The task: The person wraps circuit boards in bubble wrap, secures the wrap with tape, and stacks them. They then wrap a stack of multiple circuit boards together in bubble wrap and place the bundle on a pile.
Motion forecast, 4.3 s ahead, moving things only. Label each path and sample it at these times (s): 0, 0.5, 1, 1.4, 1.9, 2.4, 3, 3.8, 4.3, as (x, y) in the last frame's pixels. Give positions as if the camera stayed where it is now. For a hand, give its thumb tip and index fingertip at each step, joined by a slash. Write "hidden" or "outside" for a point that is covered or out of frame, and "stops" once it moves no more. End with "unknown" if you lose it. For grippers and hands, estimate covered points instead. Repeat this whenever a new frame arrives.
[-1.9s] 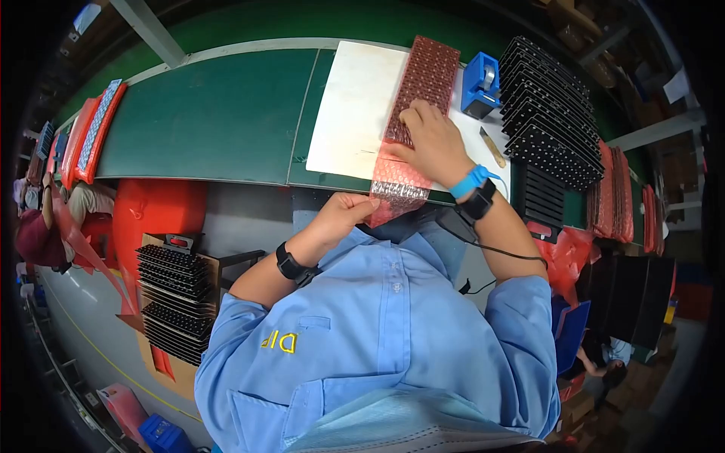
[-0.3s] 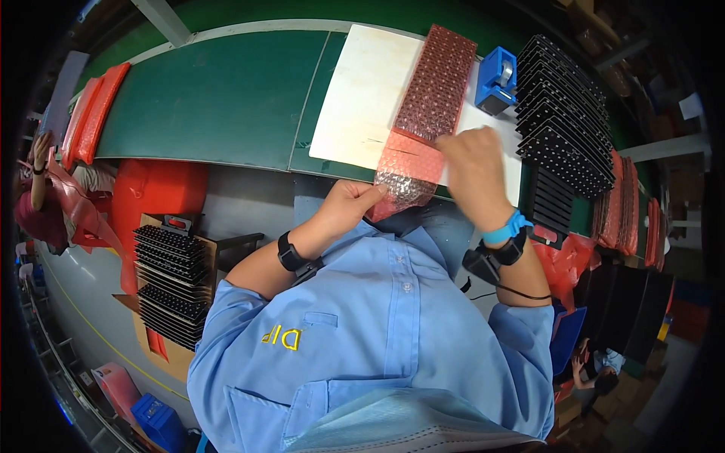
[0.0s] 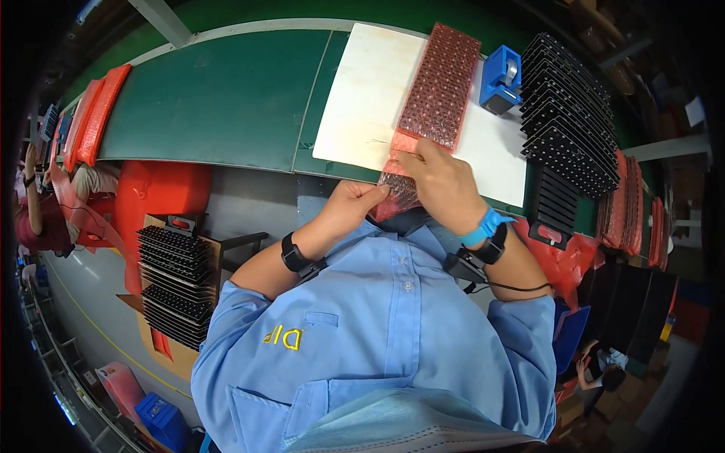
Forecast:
bubble-wrapped circuit board bundle: (439, 87) (439, 87) (441, 85) (444, 87) (441, 105) stops
long pink bubble wrap strip: (394, 196) (409, 188) (386, 241) (311, 206) hidden hidden hidden hidden hidden
left hand: (384, 187)/(390, 205) (401, 195)/(412, 203) (367, 251)/(373, 256) (304, 195)/(307, 201) (401, 194)/(411, 174) (401, 197)/(414, 175) (401, 195)/(413, 174) (403, 196)/(411, 177) (403, 197)/(408, 180)
right hand: (420, 169)/(406, 156) (496, 160)/(490, 135) (432, 163)/(416, 141) (422, 156)/(421, 149) (452, 144)/(451, 141) (452, 167)/(457, 159) (502, 96)/(511, 94) (510, 113)/(498, 110) (488, 128)/(485, 133)

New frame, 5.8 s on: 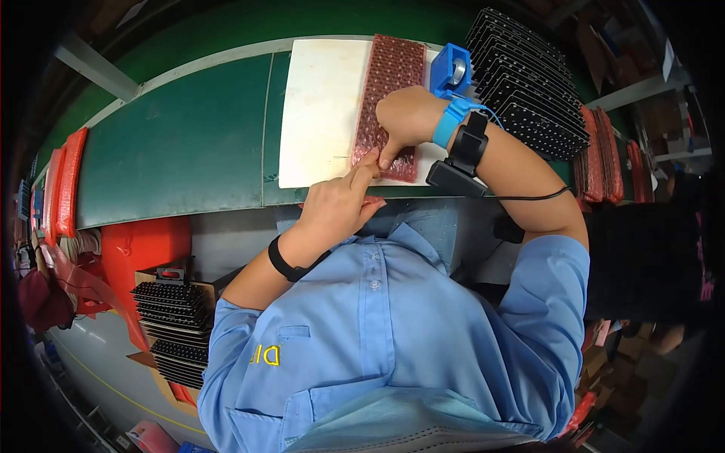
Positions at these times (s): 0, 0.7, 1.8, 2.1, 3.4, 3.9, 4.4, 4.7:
bubble-wrapped circuit board bundle: (391, 102) (401, 102) (597, 153) (605, 152) (596, 146) (599, 155) stops
long pink bubble wrap strip: hidden (334, 217) (310, 194) (309, 195) (309, 192) (307, 195) (307, 189) (300, 188)
left hand: (377, 203)/(372, 173) (351, 184)/(334, 132) (300, 134)/(315, 135) (299, 138)/(313, 136) (311, 145)/(320, 142) (307, 146)/(317, 144) (308, 145)/(316, 142) (288, 146)/(308, 145)
right hand: (386, 162)/(404, 130) (408, 162)/(419, 150) (603, 181)/(599, 176) (589, 175)/(606, 173) (576, 150)/(598, 155) (578, 148)/(588, 138) (585, 147)/(595, 138) (588, 153)/(600, 145)

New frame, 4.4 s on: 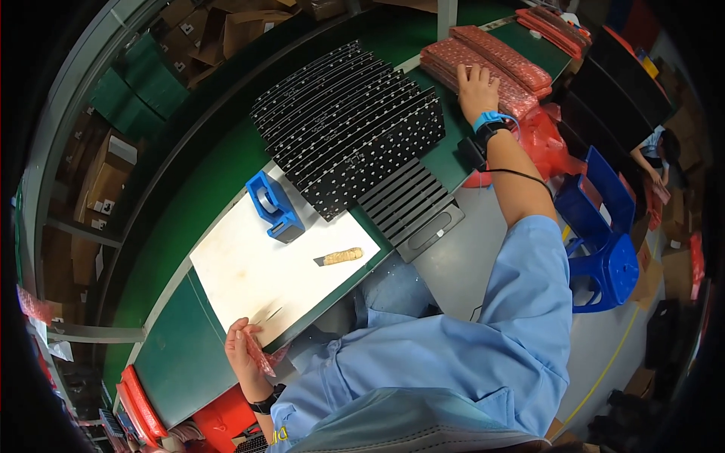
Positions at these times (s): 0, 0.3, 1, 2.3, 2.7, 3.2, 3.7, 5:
long pink bubble wrap strip: (261, 354) (258, 356) (263, 378) (258, 284) (270, 278) (268, 277) (258, 310) (268, 381)
black circuit board: hidden hidden hidden (362, 171) (362, 171) (369, 171) (270, 274) (224, 295)
left hand: (239, 330)/(245, 321) (231, 337)/(244, 325) (266, 386)/(248, 362) (230, 303)/(225, 299) (238, 267)/(233, 267) (240, 251)/(217, 242) (209, 263)/(221, 247) (282, 354)/(284, 332)
right hand: (466, 83)/(464, 64) (474, 83)/(475, 64) (295, 392)/(271, 366) (266, 313)/(265, 296) (330, 305)/(321, 281) (376, 149)/(368, 136) (276, 286)/(273, 282) (153, 297)/(146, 282)

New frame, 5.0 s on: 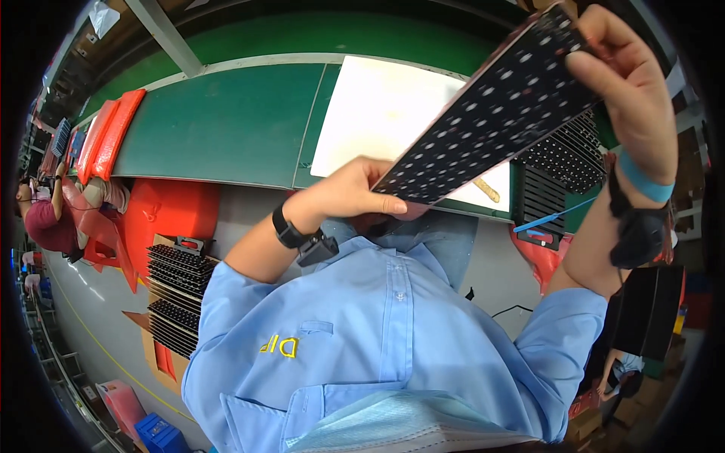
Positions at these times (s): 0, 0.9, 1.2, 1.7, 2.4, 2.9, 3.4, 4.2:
long pink bubble wrap strip: (413, 208) (401, 152) (400, 148) (405, 143) (404, 144) (404, 207) stops
black circuit board: (487, 116) (404, 133) (402, 129) (406, 134) (406, 134) hidden hidden hidden
black circuit board: (554, 159) (554, 159) (554, 159) (554, 159) (498, 129) (407, 135) (410, 142) (410, 135)
left hand: (403, 200)/(416, 186) (385, 210)/(393, 208) (380, 219)/(385, 215) (377, 206)/(379, 196) (380, 204)/(380, 192) (381, 202)/(374, 192) stops
right hand: (563, 71)/(572, 65) (403, 189)/(400, 181) (397, 204)/(399, 192) (451, 196)/(458, 184) (531, 137)/(535, 125) (427, 107)/(429, 99) (430, 115)/(435, 107) (405, 74)/(415, 62)

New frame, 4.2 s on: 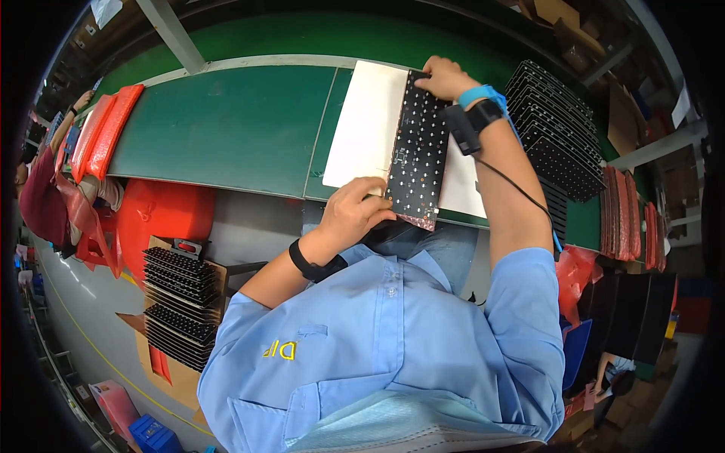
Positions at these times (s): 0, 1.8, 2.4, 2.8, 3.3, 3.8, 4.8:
long pink bubble wrap strip: (417, 222) (390, 172) (401, 164) (407, 158) (410, 154) (412, 150) (380, 185)
black circuit board: (419, 145) (538, 93) (456, 123) (413, 142) (416, 139) (414, 142) hidden
black circuit board: (566, 170) (566, 170) (566, 170) (566, 170) (566, 170) (566, 170) (419, 136)
left hand: (390, 215)/(384, 199) (341, 213)/(344, 215) (358, 235)/(367, 230) (368, 239)/(378, 232) (357, 242)/(364, 232) (375, 211)/(375, 203) (385, 202)/(369, 162)
right hand: (416, 82)/(426, 70) (645, 55)/(624, 18) (452, 105)/(450, 93) (390, 205)/(395, 185) (384, 213)/(391, 180) (550, 163)/(556, 153) (450, 105)/(448, 107)

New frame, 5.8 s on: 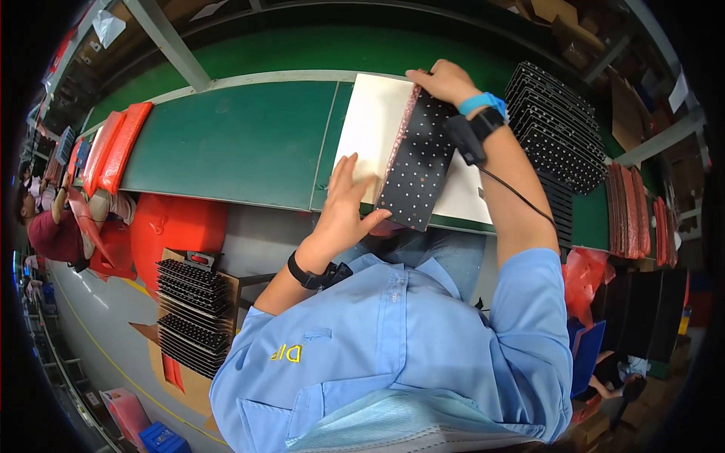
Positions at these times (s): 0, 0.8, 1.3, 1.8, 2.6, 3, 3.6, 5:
long pink bubble wrap strip: (400, 130) (388, 159) (472, 151) (478, 213) (228, 99) (384, 2) (426, 44) (339, 64)
black circuit board: (421, 156) (387, 177) (483, 179) (495, 215) (554, 10) outside (359, 11) (322, 42)
left hand: (381, 203)/(375, 181) (305, 203)/(307, 194) (357, 208)/(358, 195) (332, 160)/(368, 156) (263, 110)/(386, 2) outside (341, 18)/outside (310, 42)/(311, 23)
right hand: (414, 73)/(436, 77) (434, 142)/(434, 137) (583, 165)/(587, 115) (626, 230)/(637, 181) (640, 190)/(654, 161) (461, 82)/(445, 66) (460, 70)/(394, 56) (378, 132)/(378, 126)

